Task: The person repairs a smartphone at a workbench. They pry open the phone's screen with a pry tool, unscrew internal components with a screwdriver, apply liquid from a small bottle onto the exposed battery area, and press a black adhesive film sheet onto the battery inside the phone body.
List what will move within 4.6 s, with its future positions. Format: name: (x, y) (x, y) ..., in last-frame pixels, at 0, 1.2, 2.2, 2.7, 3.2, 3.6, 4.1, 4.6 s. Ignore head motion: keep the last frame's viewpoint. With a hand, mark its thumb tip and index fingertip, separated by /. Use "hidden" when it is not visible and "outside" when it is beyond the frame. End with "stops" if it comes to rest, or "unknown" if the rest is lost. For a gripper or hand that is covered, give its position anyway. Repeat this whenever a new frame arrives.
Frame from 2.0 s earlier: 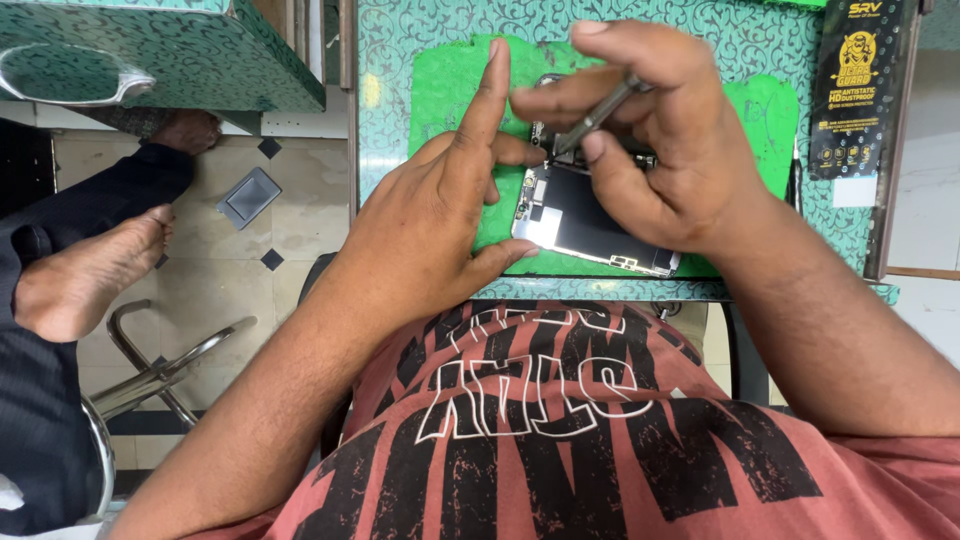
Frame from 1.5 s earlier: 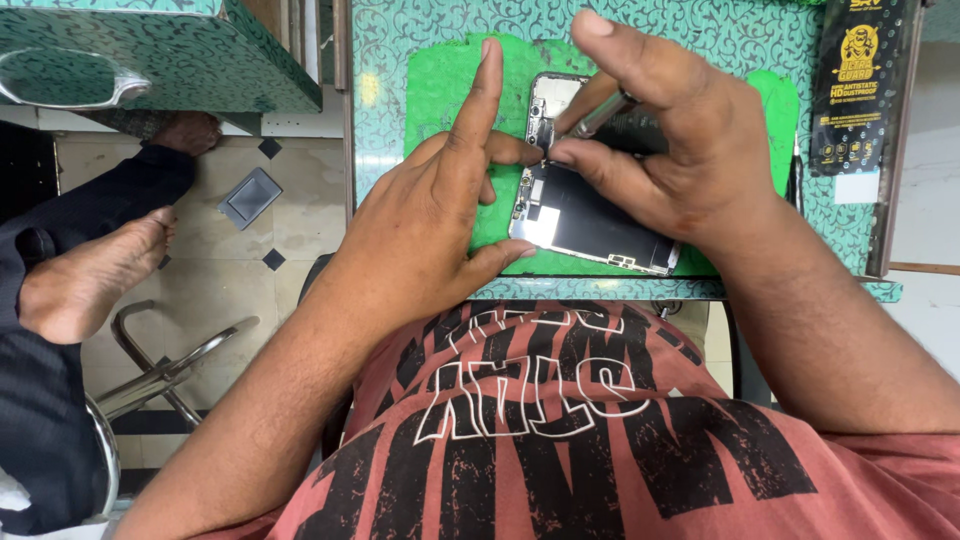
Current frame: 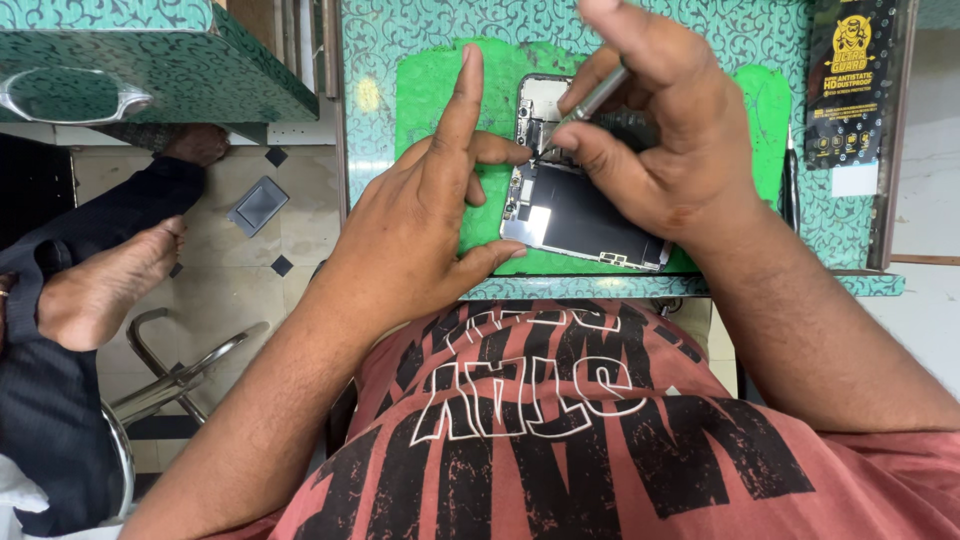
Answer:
silver precision screwdriver: (590, 102) (606, 101) (586, 109) (557, 117) (563, 113) (595, 121) (599, 103) (582, 124)
left hand: (524, 259)/(469, 50) (525, 264)/(542, 158) (533, 238)/(539, 148) (523, 231)/(530, 140) (523, 235)/(535, 143) (533, 257)/(548, 154) (532, 257)/(541, 148) (531, 256)/(538, 146)
right hand: (564, 136)/(614, 3) (584, 136)/(638, 25) (580, 129)/(572, 95) (530, 93)/(520, 80) (539, 126)/(541, 46) (573, 150)/(600, 32) (574, 140)/(625, 16) (564, 149)/(579, 40)

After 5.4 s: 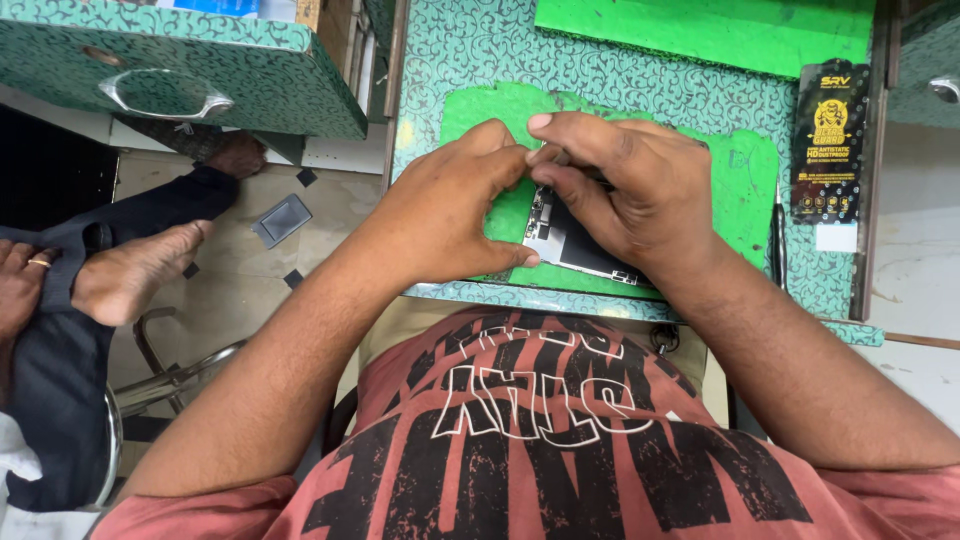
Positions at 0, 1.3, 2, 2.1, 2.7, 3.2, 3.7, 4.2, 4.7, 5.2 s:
silver precision screwdriver: (540, 154) hidden (576, 157) (584, 145) (586, 154) (580, 159) (590, 145) (632, 115) (825, 166) (720, 245)
left hand: (528, 266)/(521, 182) (530, 268)/(541, 172) (535, 268)/(541, 180) (532, 270)/(538, 182) (533, 270)/(542, 182) (534, 270)/(543, 182) (548, 248)/(546, 180) (548, 237)/(552, 172) (530, 230)/(537, 151) (538, 187)/(545, 167)
right hand: (539, 173)/(543, 124) (552, 178)/(560, 119) (550, 186)/(564, 125) (545, 184)/(575, 109) (562, 178)/(585, 108) (570, 179)/(586, 106) (569, 170)/(595, 89) (626, 135)/(692, 52) (815, 169)/(820, 117) (652, 286)/(685, 210)

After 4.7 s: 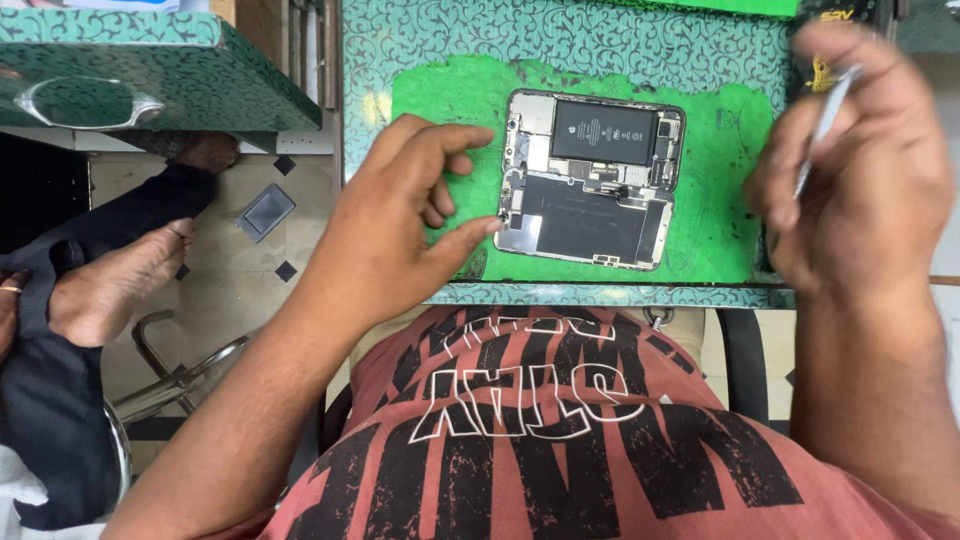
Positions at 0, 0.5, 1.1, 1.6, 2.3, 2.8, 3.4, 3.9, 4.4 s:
silver precision screwdriver: (821, 131) (706, 224) (694, 225) (691, 229) (688, 226) (723, 212) (748, 199) (756, 192) (753, 188)
left hand: (489, 230)/(485, 141) (496, 179)/(501, 155) (492, 177)/(504, 163) (492, 182)/(503, 166) (494, 179)/(505, 160) (525, 166)/(536, 148) (553, 158)/(572, 142) (566, 153)/(582, 138) (565, 149)/(583, 133)
right hand: (808, 136)/(815, 70) (634, 273)/(665, 187) (627, 272)/(659, 188) (622, 271)/(656, 195) (619, 270)/(657, 190) (651, 262)/(689, 178) (683, 248)/(721, 167) (696, 241)/(732, 161) (695, 241)/(730, 158)

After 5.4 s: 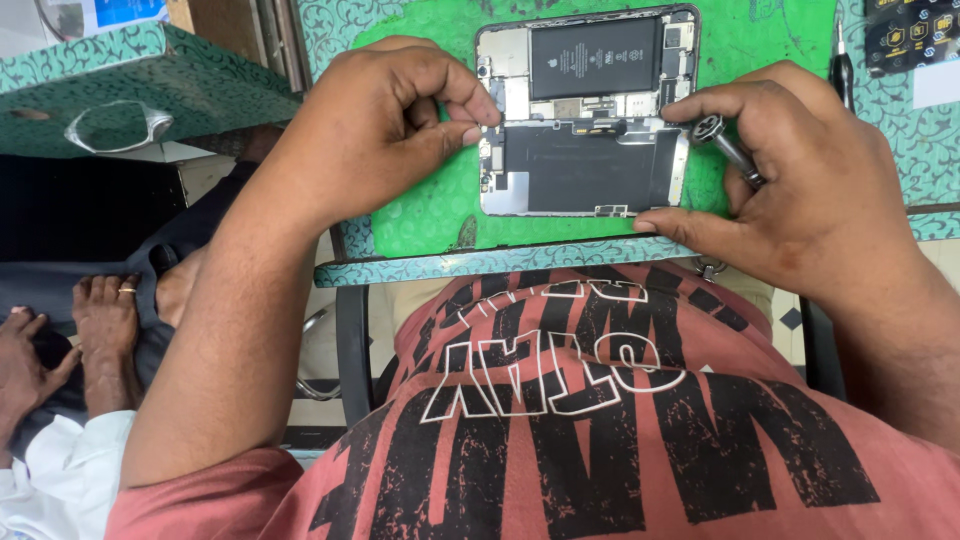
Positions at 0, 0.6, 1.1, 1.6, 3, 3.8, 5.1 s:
silver precision screwdriver: (730, 152) (789, 205) (521, 218) (455, 223) (327, 238) (354, 222) (341, 255)
left hand: (472, 135)/(486, 116) (426, 164)/(434, 147) (405, 179)/(411, 163) (383, 182)/(388, 166) (367, 195)/(367, 178) (364, 195)/(364, 181) (359, 214)/(362, 197)
right hand: (651, 224)/(681, 121) (740, 148)/(731, 136) (503, 227)/(504, 206) (427, 229)/(430, 208) (352, 241)/(285, 231) (376, 235)/(331, 219) (357, 254)/(307, 246)

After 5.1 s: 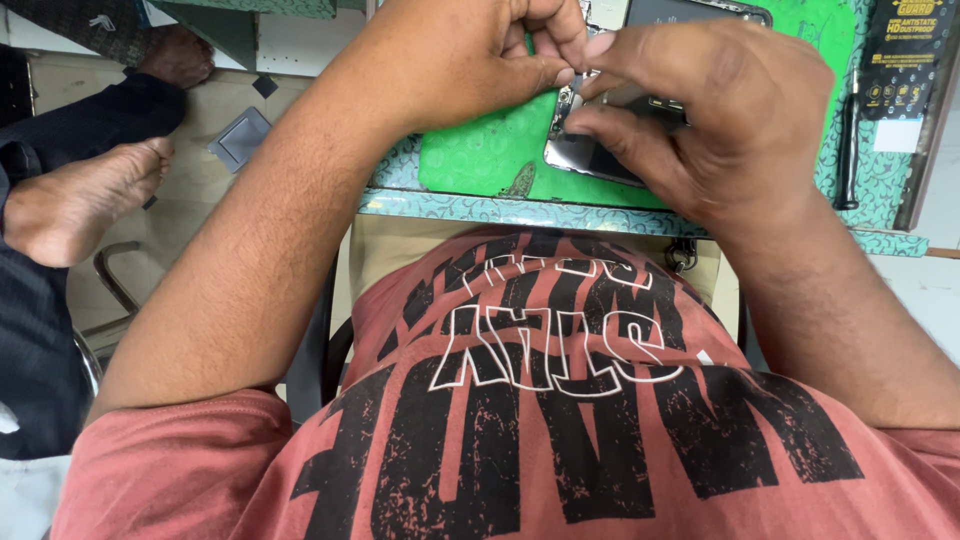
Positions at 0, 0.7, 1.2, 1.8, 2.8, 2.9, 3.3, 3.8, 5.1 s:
silver precision screwdriver: (612, 93) (635, 69) (639, 69) (677, 31) (661, 34) (661, 38) (613, 90) hidden (939, 47)
left hand: (558, 77)/(570, 57) (569, 67)/(579, 47) (559, 75)/(572, 52) (577, 69)/(586, 47) (574, 56)/(584, 41) (574, 57)/(584, 43) (576, 61)/(586, 42) (566, 71)/(584, 52) (635, 34)/(660, 1)
right hand: (595, 108)/(612, 57) (589, 104)/outside (607, 99)/(657, 8) (650, 65)/outside (631, 74)/outside (633, 77)/outside (606, 102)/(620, 26) (574, 118)/(570, 66) (868, 79)/outside

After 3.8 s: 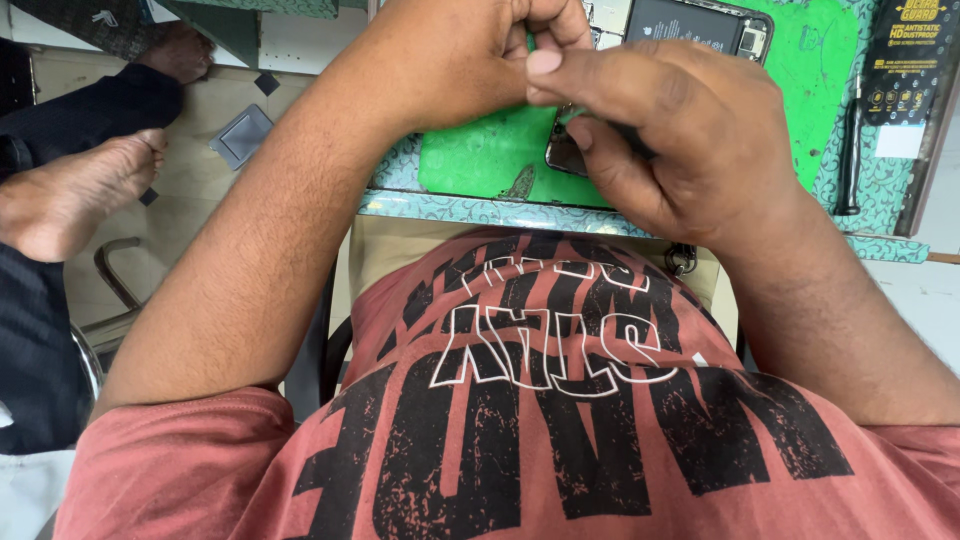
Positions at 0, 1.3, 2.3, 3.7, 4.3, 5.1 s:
silver precision screwdriver: hidden (902, 60) outside outside outside outside
phone screen panel: (622, 139) (622, 139) (653, 135) (678, 128) (699, 119) (748, 116)
open phone body with battery: (678, 37) (678, 37) outside outside outside outside
left hand: (557, 80)/(574, 63) (620, 47)/(643, 16) (701, 49)/outside (734, 54)/outside (754, 70)/outside outside
right hand: (562, 125)/(555, 78) (839, 89)/(867, 4) (901, 47)/outside (897, 57)/outside (926, 58)/outside (938, 64)/outside

